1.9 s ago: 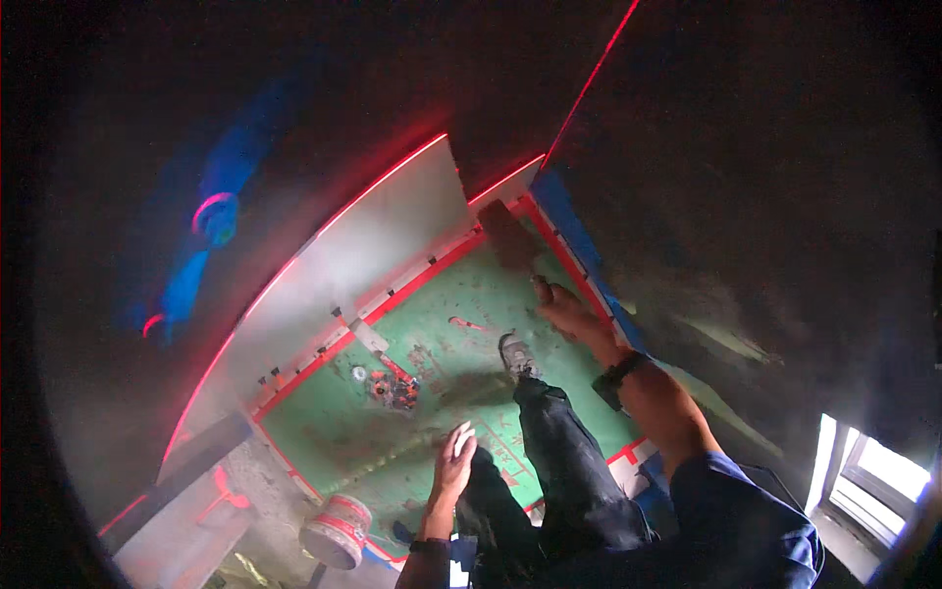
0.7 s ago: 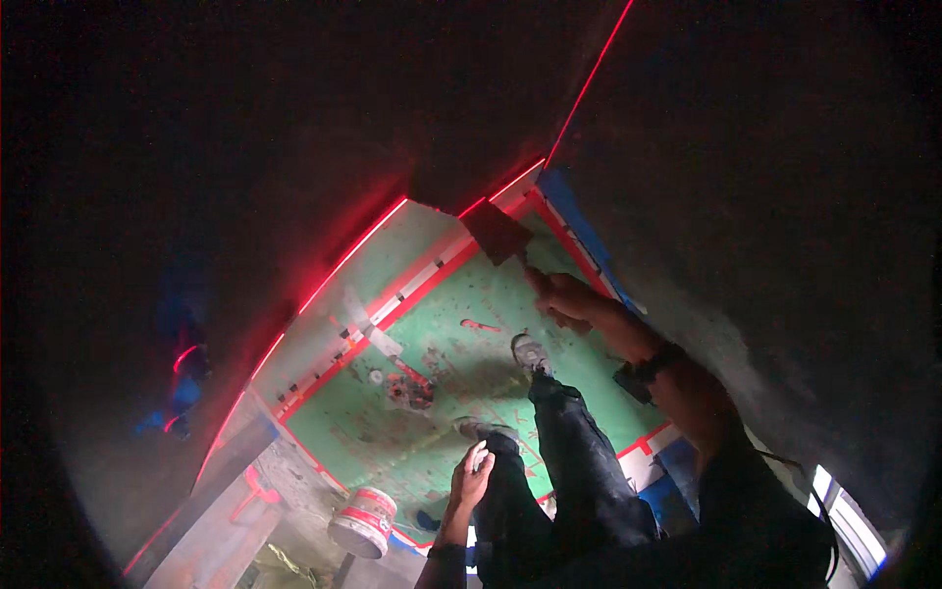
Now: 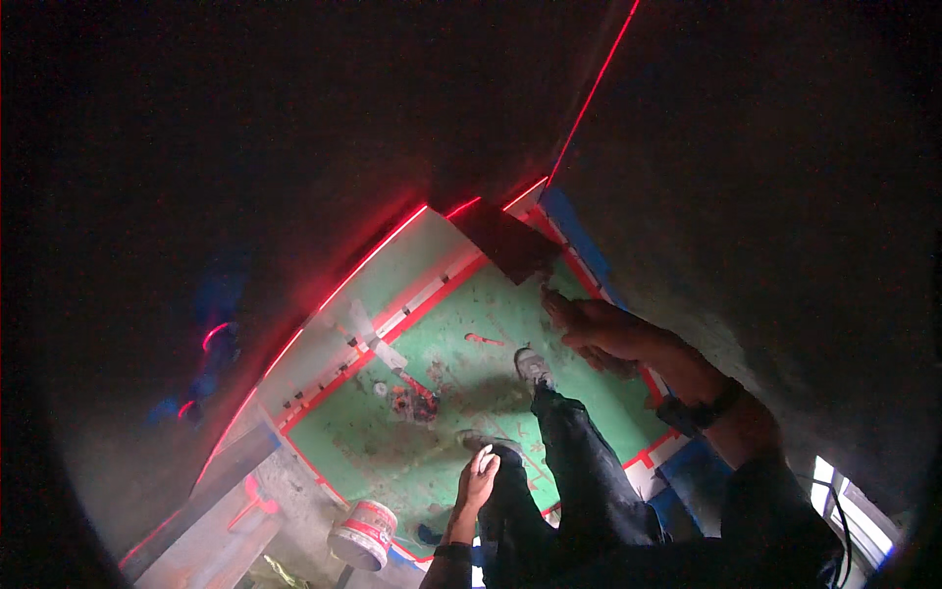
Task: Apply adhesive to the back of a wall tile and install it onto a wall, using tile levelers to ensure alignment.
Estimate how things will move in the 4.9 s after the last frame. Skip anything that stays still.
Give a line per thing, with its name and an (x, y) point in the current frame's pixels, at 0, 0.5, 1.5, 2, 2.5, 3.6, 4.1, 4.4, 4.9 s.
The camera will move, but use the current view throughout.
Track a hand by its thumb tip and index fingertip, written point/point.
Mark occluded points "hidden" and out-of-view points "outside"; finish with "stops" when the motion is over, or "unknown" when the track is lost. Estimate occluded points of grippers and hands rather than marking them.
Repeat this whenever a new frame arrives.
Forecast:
flat-bladed trowel: (530, 265) (571, 315) (353, 546) (330, 557) hidden hidden hidden (333, 560) (333, 560)
left hand: (497, 459)/(490, 448) (486, 480)/(481, 470) (501, 531)/(503, 516) (504, 535)/(516, 525) (411, 574)/(418, 568) (329, 584)/(332, 581) outside outside outside
right hand: (565, 342)/(561, 333) (584, 397)/(576, 361) (361, 540)/(347, 544) (328, 551)/(326, 552) (327, 527)/(329, 524) (226, 483)/(227, 477) (247, 537)/(247, 535) (290, 567)/(290, 564) (360, 586)/(359, 581)

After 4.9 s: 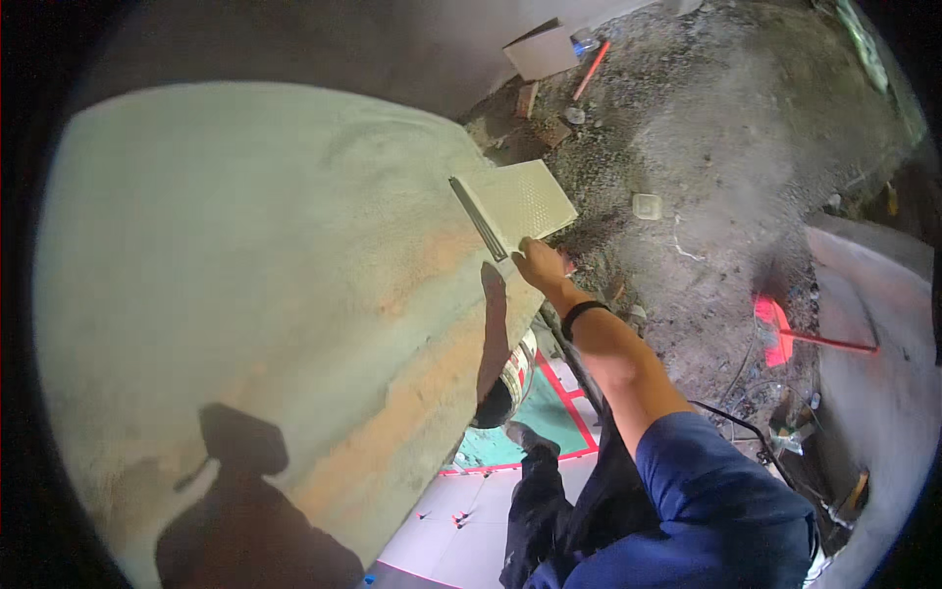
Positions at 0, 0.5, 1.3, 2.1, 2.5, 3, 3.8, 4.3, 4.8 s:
white rectangular wall tile with textured back: (521, 203) (517, 197) (524, 164) (655, 443) (449, 557) (354, 525) (364, 523) (324, 478) (312, 450)
left hand: (235, 559)/(217, 535) (239, 527)/(226, 501) (245, 533)/(233, 503) (286, 553)/(267, 519) (376, 474)/(390, 464) (371, 516)/(374, 502) (335, 529)/(349, 530) (316, 502)/(316, 480) (312, 503)/(301, 478)
right hand: (514, 256)/(525, 252) (494, 229)/(508, 230) (534, 193)/(539, 184) (673, 485)/(683, 477) outside outside (375, 552)/(362, 547) (338, 525)/(328, 514) (340, 458)/(355, 452)

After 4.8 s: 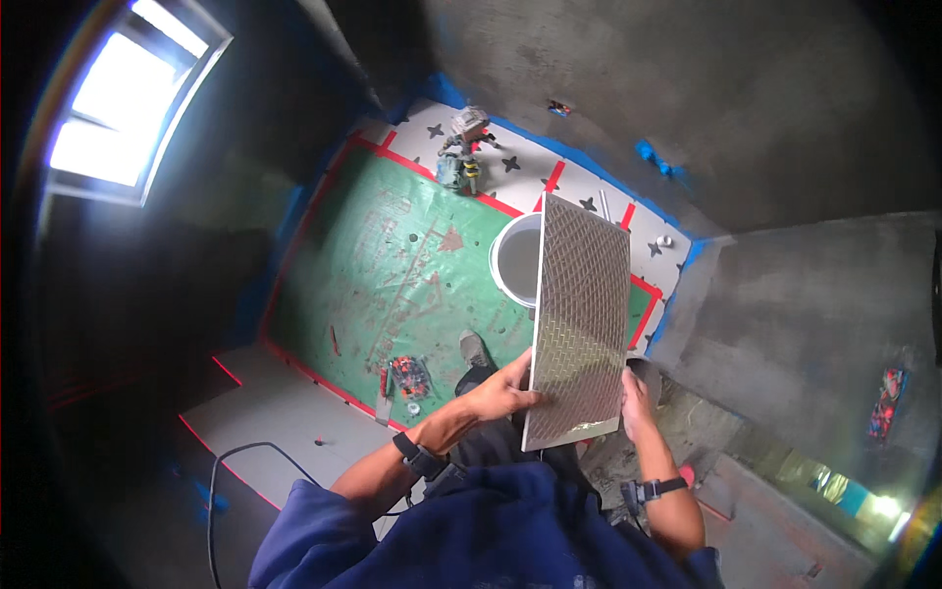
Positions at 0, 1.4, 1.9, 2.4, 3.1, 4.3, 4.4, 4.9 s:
flat-bladed trowel: (593, 412) (593, 412) (588, 417) (625, 407) (619, 393) (624, 410) (623, 399) (560, 287)
white rectangular wall tile with textured back: (580, 324) (545, 259) stops
left hand: (548, 401)/(557, 345) (476, 290)/(471, 273) (451, 401)/(450, 378) (472, 384)/(474, 374) (479, 373)/(479, 370) (473, 381)/(470, 377) (471, 379)/(469, 374) (449, 353)/(443, 347)
right hand: (628, 373)/(617, 375) (558, 347)/(571, 344) (579, 435)/(577, 430) (627, 414)/(627, 415) (612, 403)/(614, 401) (609, 432)/(614, 431) (606, 426)/(610, 424) (526, 308)/(538, 310)

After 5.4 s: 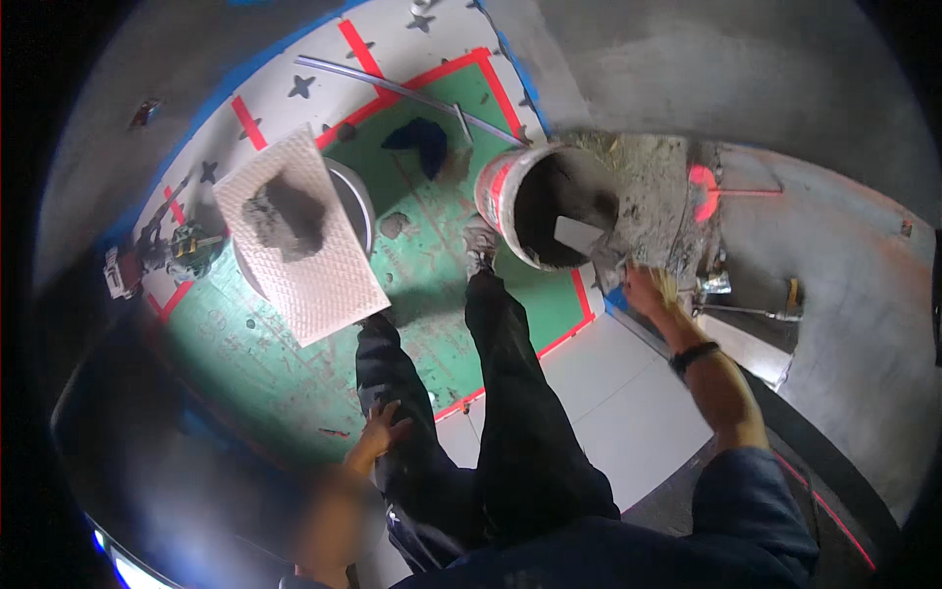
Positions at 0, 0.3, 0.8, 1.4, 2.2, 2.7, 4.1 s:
flat-bladed trowel: (603, 253) (556, 260) (591, 201) (549, 240) (575, 237) (361, 315) (553, 223)
left hand: (411, 428)/(399, 401) (412, 424)/(404, 398) (412, 404)/(404, 393) (409, 393)/(407, 388) (406, 379)/(401, 369) (346, 415)/(341, 407) (424, 368)/(417, 361)
right hand: (627, 281)/(629, 269) (570, 288)/(576, 284) (607, 219)/(604, 214) (552, 261)/(551, 255) (571, 275)/(580, 267) (380, 377)/(391, 370) (565, 255)/(572, 245)

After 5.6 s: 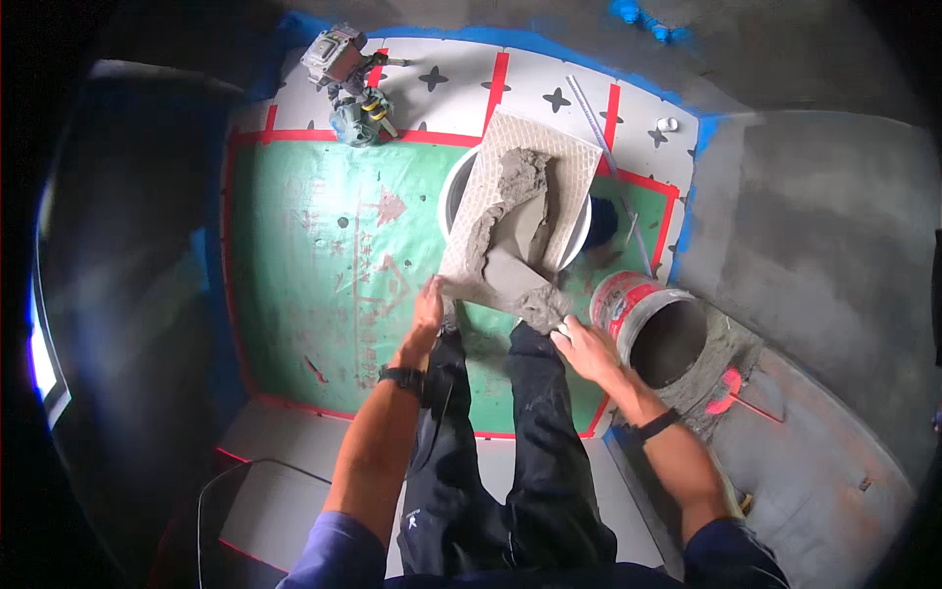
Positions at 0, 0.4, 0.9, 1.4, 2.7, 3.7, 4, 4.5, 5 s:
flat-bladed trowel: (536, 299) (559, 257) (535, 297) (575, 206) (565, 277) (585, 135) (566, 108) (509, 167) (467, 139)
left hand: (436, 273)/(436, 273) (452, 281)/(436, 275) (448, 280)/(438, 273) (459, 288)/(436, 273) (435, 294)/(425, 287) (446, 302)/(468, 298) (452, 304)/(471, 301) (440, 313)/(457, 313) (404, 359)/(414, 360)
right hand: (556, 333)/(572, 328) (583, 278)/(593, 276) (564, 311)/(571, 315) (593, 233)/(602, 228) (586, 311)/(594, 307) (617, 147)/(626, 150) (589, 116)/(595, 124) (525, 191)/(521, 209) (481, 147)/(488, 161)

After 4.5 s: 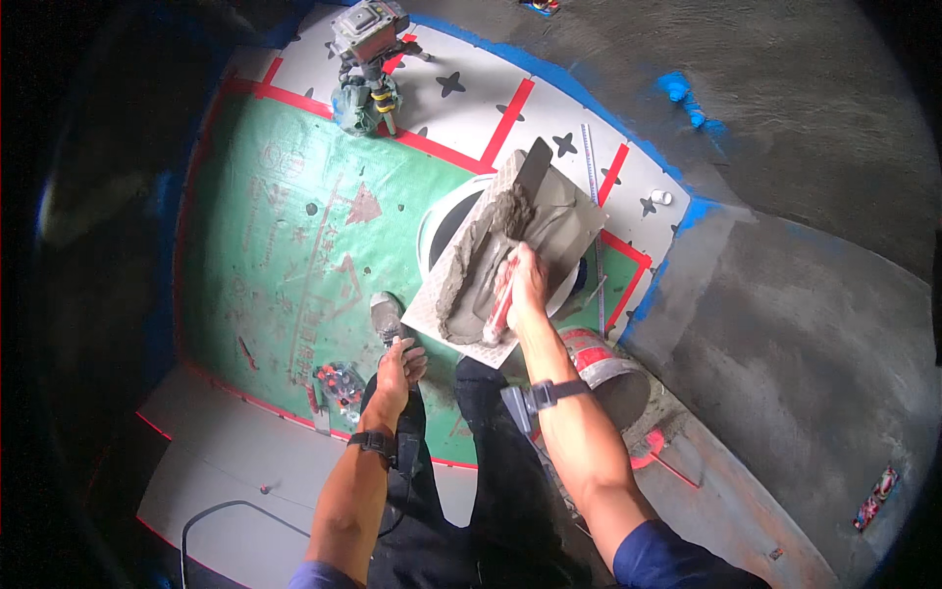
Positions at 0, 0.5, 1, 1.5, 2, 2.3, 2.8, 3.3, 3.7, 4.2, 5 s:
flat-bladed trowel: (515, 214) (480, 170) (461, 203) (550, 248) (447, 266) (406, 269) (389, 307) (469, 318) (391, 356) (460, 368) (514, 369)
white rectangular wall tile with textured back: (503, 258) (503, 258) (503, 258) (495, 262) (483, 261) stops
left hand: (397, 340)/(412, 341) (348, 375)/(356, 376) (400, 323)/(415, 327) (394, 290)/(414, 297) (355, 321)/(380, 320) (353, 350)/(375, 350) (386, 348)/(408, 348) (371, 386)/(385, 387) (374, 392)/(387, 396) (368, 403)/(378, 405) (418, 402)/(423, 402)
right hand: (524, 243)/(514, 261) (493, 183)/(494, 200) (488, 213)/(493, 230) (574, 276)/(573, 293) (468, 277)/(478, 294) (435, 273)/(443, 290) (405, 310)/(421, 323) (499, 344)/(515, 345) (414, 365)/(427, 355) (482, 377)/(490, 361) (533, 390)/(539, 378)

